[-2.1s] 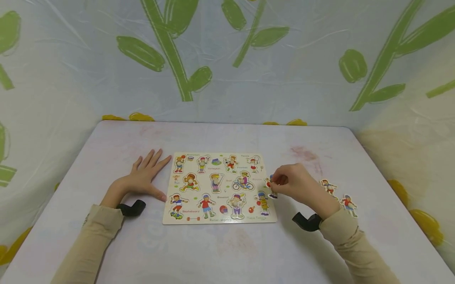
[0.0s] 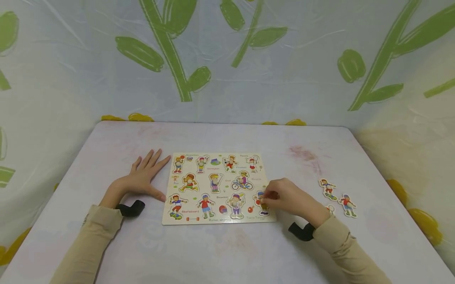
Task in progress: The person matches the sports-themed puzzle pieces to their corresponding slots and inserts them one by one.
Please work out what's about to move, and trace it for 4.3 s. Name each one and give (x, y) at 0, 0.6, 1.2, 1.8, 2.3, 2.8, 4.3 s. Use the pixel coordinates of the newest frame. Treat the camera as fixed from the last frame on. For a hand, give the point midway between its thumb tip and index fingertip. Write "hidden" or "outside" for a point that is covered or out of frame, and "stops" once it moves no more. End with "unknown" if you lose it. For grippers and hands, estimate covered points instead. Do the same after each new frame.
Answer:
tennis girl puzzle piece with red skirt: (331, 211) (331, 211) (331, 211) (331, 211) (331, 211) (326, 216) (300, 187)
right hand: (271, 202) (290, 196) (312, 196) (332, 200) (334, 213) (334, 216) (308, 187)

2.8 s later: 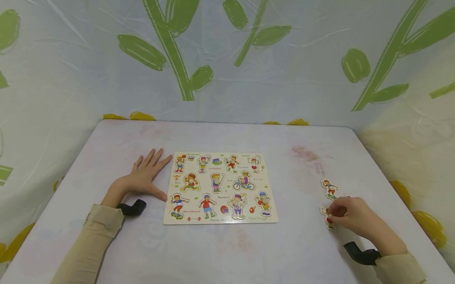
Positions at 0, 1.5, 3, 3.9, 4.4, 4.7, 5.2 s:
tennis girl puzzle piece with red skirt: (329, 218) (303, 188) (255, 164) stops
right hand: (337, 218) (310, 188) (266, 163) (261, 164) (261, 164) (262, 164) (271, 165)

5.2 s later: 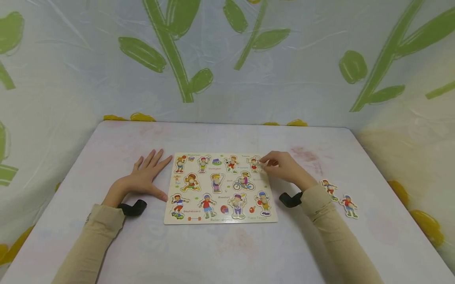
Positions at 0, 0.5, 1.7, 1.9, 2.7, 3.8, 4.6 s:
skateboarder puzzle piece with green skateboard: (330, 189) (330, 189) (327, 188) (327, 189) (324, 189) (303, 181) (278, 175)
right hand: (270, 165) (297, 168) (332, 188) (334, 189) (332, 189) (309, 179) (283, 174)

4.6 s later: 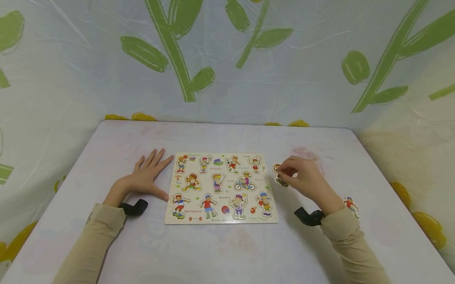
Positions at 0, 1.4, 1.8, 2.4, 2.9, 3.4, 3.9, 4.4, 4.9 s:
skateboarder puzzle piece with green skateboard: (281, 175) (210, 172) (192, 181) (180, 199) (180, 207) stops
right hand: (286, 174) (215, 171) (198, 180) (188, 196) (185, 203) (185, 205) (183, 205) (187, 207) (193, 207)

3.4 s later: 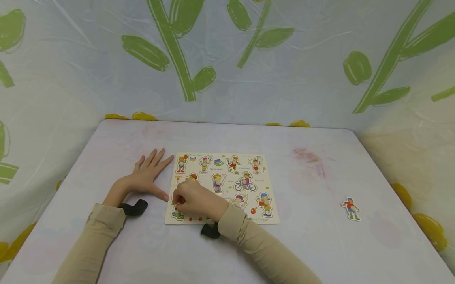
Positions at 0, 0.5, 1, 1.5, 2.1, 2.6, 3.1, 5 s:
right hand: (184, 205) (183, 205) (187, 206) (193, 207) (219, 198) (242, 195) (267, 198) (356, 209)

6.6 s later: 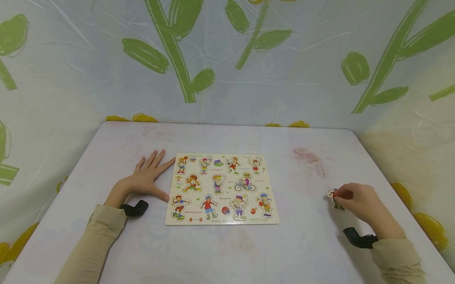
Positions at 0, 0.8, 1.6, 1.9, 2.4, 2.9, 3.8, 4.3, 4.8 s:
roller skater puzzle piece with red shirt and blue helmet: (336, 199) (312, 186) (285, 175) (272, 173) (251, 173) (230, 180) (208, 200) (209, 207) (211, 212)
right hand: (343, 199) (318, 187) (290, 176) (278, 174) (256, 174) (235, 182) (215, 201) (215, 207) (217, 211)

